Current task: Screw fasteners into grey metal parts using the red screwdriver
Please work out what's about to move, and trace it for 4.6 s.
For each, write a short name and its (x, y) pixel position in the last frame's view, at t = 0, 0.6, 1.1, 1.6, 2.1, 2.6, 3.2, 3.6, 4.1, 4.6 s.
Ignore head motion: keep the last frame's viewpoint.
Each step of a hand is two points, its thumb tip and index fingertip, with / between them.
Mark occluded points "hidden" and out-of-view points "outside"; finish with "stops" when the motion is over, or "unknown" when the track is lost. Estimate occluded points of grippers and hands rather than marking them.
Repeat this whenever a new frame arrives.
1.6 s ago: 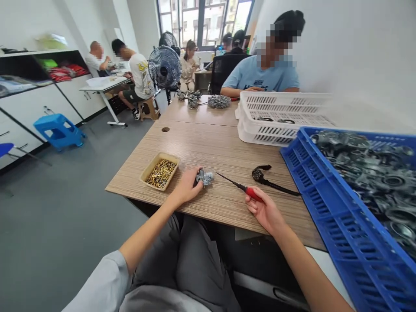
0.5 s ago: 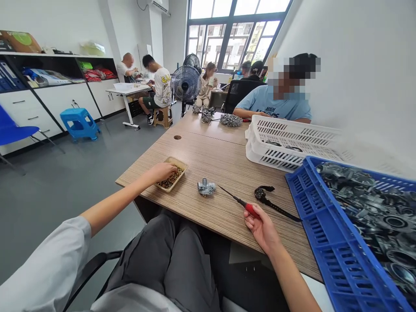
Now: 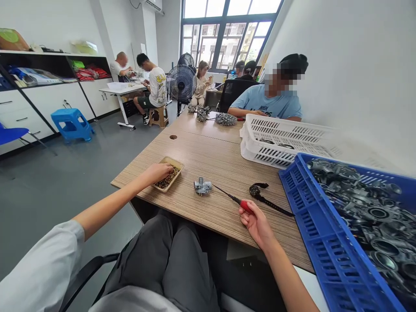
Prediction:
red-handled screwdriver: (236, 199) (235, 200) (234, 200) (235, 201) (235, 201) (233, 201) (236, 200) (236, 200) (232, 203) (229, 205)
left hand: (169, 172)/(169, 175) (170, 172)/(170, 173) (170, 174)/(172, 175) (172, 175)/(173, 177) (195, 185)/(196, 185) (199, 190)/(199, 192) (206, 193)/(206, 190) stops
right hand: (246, 202)/(243, 202) (245, 203)/(243, 203) (245, 202)/(242, 203) (246, 203)/(244, 205) (245, 203)/(242, 206) (244, 204)/(242, 206) (247, 204)/(245, 204) (243, 203)/(241, 200) (239, 204)/(238, 204) (233, 208)/(233, 207)

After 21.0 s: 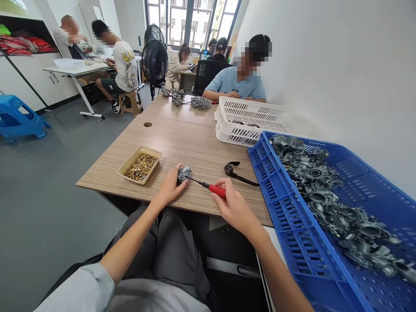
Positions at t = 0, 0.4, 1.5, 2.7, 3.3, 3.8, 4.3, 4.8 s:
left hand: (186, 180)/(183, 164) (186, 180)/(183, 164) (186, 180)/(183, 164) (186, 180)/(183, 164) (186, 180)/(183, 164) (186, 180)/(183, 164) (185, 179)/(180, 173) (187, 180)/(184, 172)

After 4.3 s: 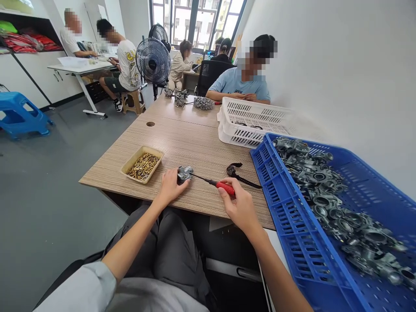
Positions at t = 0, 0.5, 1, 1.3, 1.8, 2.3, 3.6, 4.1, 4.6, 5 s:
red-handled screwdriver: (214, 183) (211, 186) (211, 187) (211, 187) (212, 190) (210, 190) (210, 170) (203, 174) stops
grey metal part: (185, 174) (188, 174) (188, 175) (189, 176) (188, 177) (188, 176) (192, 177) (193, 178) (272, 225) hidden
left hand: (187, 180)/(182, 173) (189, 181)/(186, 172) (190, 182)/(187, 171) (190, 183)/(188, 171) (190, 184)/(188, 173) (189, 184)/(188, 172) (192, 184)/(192, 171) (190, 187)/(191, 171) (188, 190)/(187, 171) (188, 191)/(187, 173)
right hand: (220, 187)/(219, 185) (217, 190)/(215, 187) (218, 193)/(215, 189) (219, 193)/(214, 190) (217, 194)/(215, 192) (216, 196)/(211, 194) (212, 176)/(215, 171) (185, 180)/(190, 168) (256, 223)/(282, 208) unknown

